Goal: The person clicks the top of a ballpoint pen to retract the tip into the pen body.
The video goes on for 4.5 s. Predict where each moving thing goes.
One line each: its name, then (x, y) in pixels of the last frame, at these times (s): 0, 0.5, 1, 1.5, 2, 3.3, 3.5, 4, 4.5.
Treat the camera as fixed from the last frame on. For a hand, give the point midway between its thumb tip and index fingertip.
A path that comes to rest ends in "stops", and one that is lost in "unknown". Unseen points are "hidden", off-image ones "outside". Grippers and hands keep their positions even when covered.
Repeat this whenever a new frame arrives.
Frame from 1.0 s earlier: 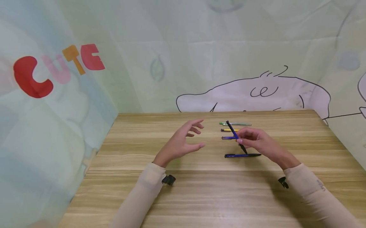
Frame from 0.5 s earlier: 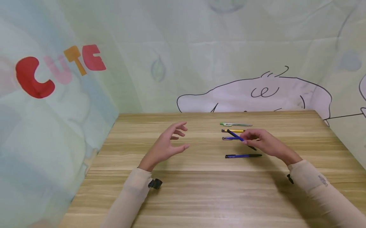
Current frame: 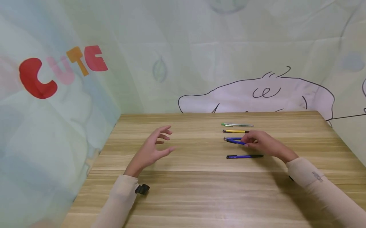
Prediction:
blue and black ballpoint pen: (245, 156) (245, 156) (245, 156) (245, 156) (245, 156) (242, 153) (239, 148) (235, 142) (231, 137)
left hand: (166, 137) (154, 139) (150, 140) (156, 137) (168, 135) (200, 129) (204, 128) (213, 126) (220, 127)
right hand: (235, 144) (236, 145) (236, 145) (237, 145) (238, 151) (237, 153) (233, 149) (227, 143) (222, 139)

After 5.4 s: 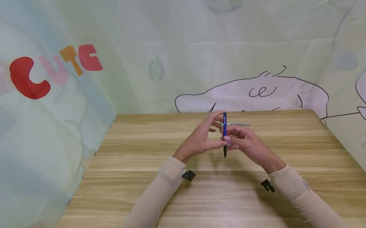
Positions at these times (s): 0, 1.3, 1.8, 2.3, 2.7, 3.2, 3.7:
blue and black ballpoint pen: (225, 135) (225, 136) (227, 138) (233, 144) (237, 147) (240, 150) (241, 151)
left hand: (219, 127) (219, 128) (215, 129) (200, 131) (185, 134) (168, 136) (153, 139)
right hand: (217, 136) (216, 138) (218, 139) (225, 146) (230, 149) (233, 151) (234, 152)

